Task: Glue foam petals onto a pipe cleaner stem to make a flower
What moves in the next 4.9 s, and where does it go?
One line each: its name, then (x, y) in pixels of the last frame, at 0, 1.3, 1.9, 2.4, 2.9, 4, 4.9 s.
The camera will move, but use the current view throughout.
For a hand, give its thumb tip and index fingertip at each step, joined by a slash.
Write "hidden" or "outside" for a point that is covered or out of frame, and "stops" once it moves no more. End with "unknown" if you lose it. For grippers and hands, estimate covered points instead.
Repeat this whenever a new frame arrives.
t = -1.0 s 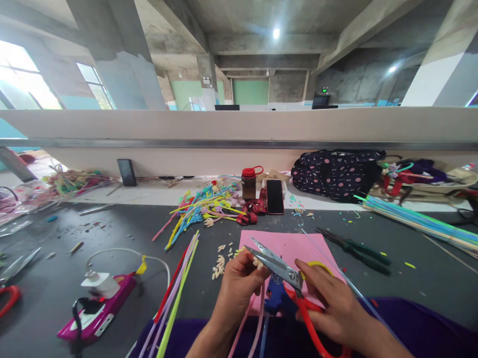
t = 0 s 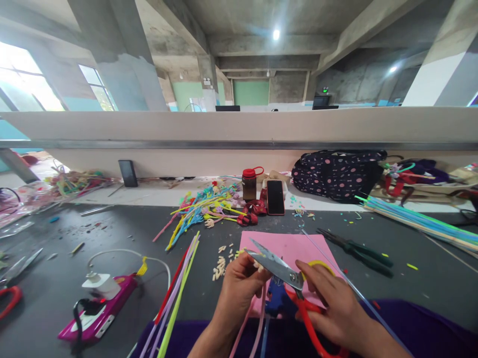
scissors with red and yellow handles: (295, 279) (294, 280) (293, 281) (307, 274) (294, 283) (289, 280) (290, 280)
cream flower on pink pipe cleaner stem: (258, 266) (258, 265) (258, 265) (260, 261) (248, 257) (251, 262) (252, 260)
left hand: (272, 267)/(264, 269) (275, 268)/(266, 268) (274, 268)/(266, 270) (269, 268)/(264, 274) (257, 265)/(259, 271) (268, 269)/(266, 277) (266, 265)/(269, 279)

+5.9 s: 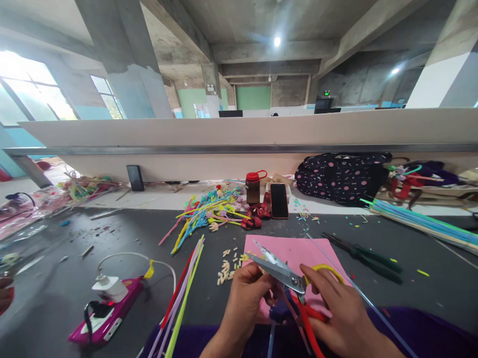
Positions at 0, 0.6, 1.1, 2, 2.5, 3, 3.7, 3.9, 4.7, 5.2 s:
scissors with red and yellow handles: (296, 282) (297, 283) (296, 284) (296, 285) (305, 282) (303, 277) (310, 281) (303, 281) (298, 286) (298, 285)
cream flower on pink pipe cleaner stem: (263, 271) (263, 270) (263, 271) (263, 270) (263, 261) (264, 261) (265, 262) (264, 262) (261, 264) (261, 266)
left hand: (280, 274)/(279, 287) (278, 274)/(277, 285) (279, 275)/(278, 287) (278, 277)/(278, 287) (275, 267)/(277, 276) (275, 267)/(278, 277) (272, 272)/(277, 282) (271, 270)/(275, 280) (271, 272)/(275, 284) (272, 272)/(277, 286)

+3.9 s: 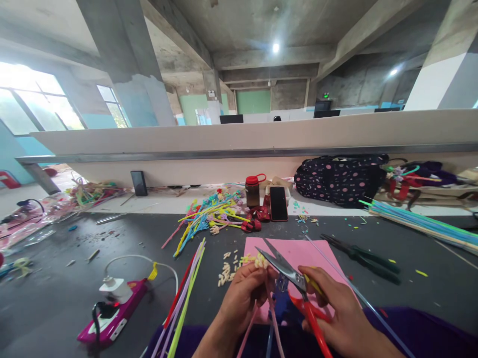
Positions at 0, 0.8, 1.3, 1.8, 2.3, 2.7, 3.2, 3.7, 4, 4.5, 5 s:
scissors with red and yellow handles: (300, 281) (296, 286) (295, 285) (296, 284) (296, 282) (310, 280) (331, 285) (329, 288) (329, 288) (323, 281) (312, 282)
cream flower on pink pipe cleaner stem: (261, 263) (259, 265) (259, 266) (260, 265) (260, 265) (262, 268) (302, 322) (304, 311) (305, 308) (272, 268) (262, 260)
left hand: (268, 270)/(273, 280) (268, 272)/(272, 284) (270, 272)/(274, 285) (270, 271)/(276, 285) (271, 270)/(277, 286) (269, 275)/(278, 291) (298, 331)/outside (302, 319)/(310, 353) (305, 317)/(304, 327) (272, 280)/(278, 289) (267, 269)/(270, 277)
right hand: (310, 315)/(300, 273) (306, 313)/(302, 273) (307, 310)/(302, 272) (310, 313)/(301, 272) (307, 311)/(300, 271) (313, 311)/(303, 269) (332, 330)/(311, 276) (317, 323)/(307, 278) (315, 319)/(308, 275) (324, 305)/(307, 270) (307, 305)/(299, 273)

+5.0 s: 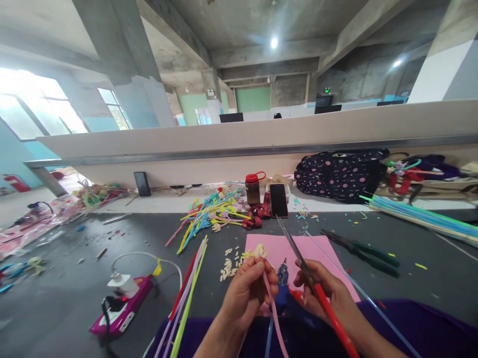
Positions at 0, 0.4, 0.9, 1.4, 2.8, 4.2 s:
scissors with red and yellow handles: (308, 275) (297, 278) (297, 273) (296, 275) (308, 281) (305, 285)
cream flower on pink pipe cleaner stem: (261, 255) (262, 254) (266, 258) (266, 263) (288, 272) (268, 261)
left hand: (265, 263)/(269, 271) (270, 264)/(272, 270) (274, 266)/(278, 278) (278, 268)/(281, 277) (293, 285)/(295, 294) (271, 267)/(275, 263)
right hand: (304, 296)/(296, 267) (301, 302)/(297, 268) (304, 292)/(302, 263) (303, 292)/(301, 262) (296, 298)/(296, 280) (296, 318)/(292, 300)

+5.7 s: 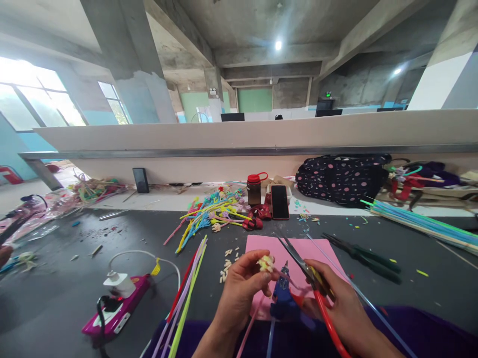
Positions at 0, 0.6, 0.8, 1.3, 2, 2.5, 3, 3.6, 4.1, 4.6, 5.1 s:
scissors with red and yellow handles: (311, 276) (307, 281) (301, 284) (300, 280) (334, 267) (324, 269) (304, 289) (299, 288) (300, 286) (302, 287) (304, 288)
cream flower on pink pipe cleaner stem: (266, 265) (264, 265) (263, 263) (265, 263) (262, 263) (257, 265) (257, 269) (262, 267) stops
left hand: (272, 275)/(268, 255) (267, 269)/(264, 256) (268, 270)/(264, 259) (271, 270)/(265, 262) (261, 271)/(263, 253) (255, 277)/(264, 257) (257, 279)/(263, 266) (265, 280)/(269, 262) stops
right hand: (310, 301)/(305, 268) (311, 305)/(305, 269) (306, 307)/(303, 270) (304, 303)/(305, 268) (326, 282)/(317, 259) (324, 282)/(309, 270) (305, 315)/(295, 283) (312, 302)/(306, 271) (316, 301)/(308, 271) (318, 299)/(309, 270) (323, 299)/(311, 270)

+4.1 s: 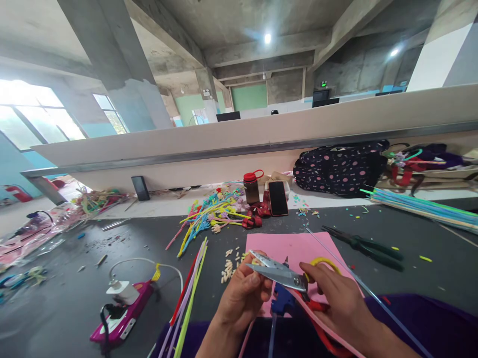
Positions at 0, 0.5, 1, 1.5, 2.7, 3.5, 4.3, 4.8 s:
left hand: (260, 276)/(264, 262) (261, 275)/(266, 261) (260, 277)/(267, 260) (260, 278)/(268, 257) (260, 277)/(268, 262) (266, 279)/(274, 266) stops

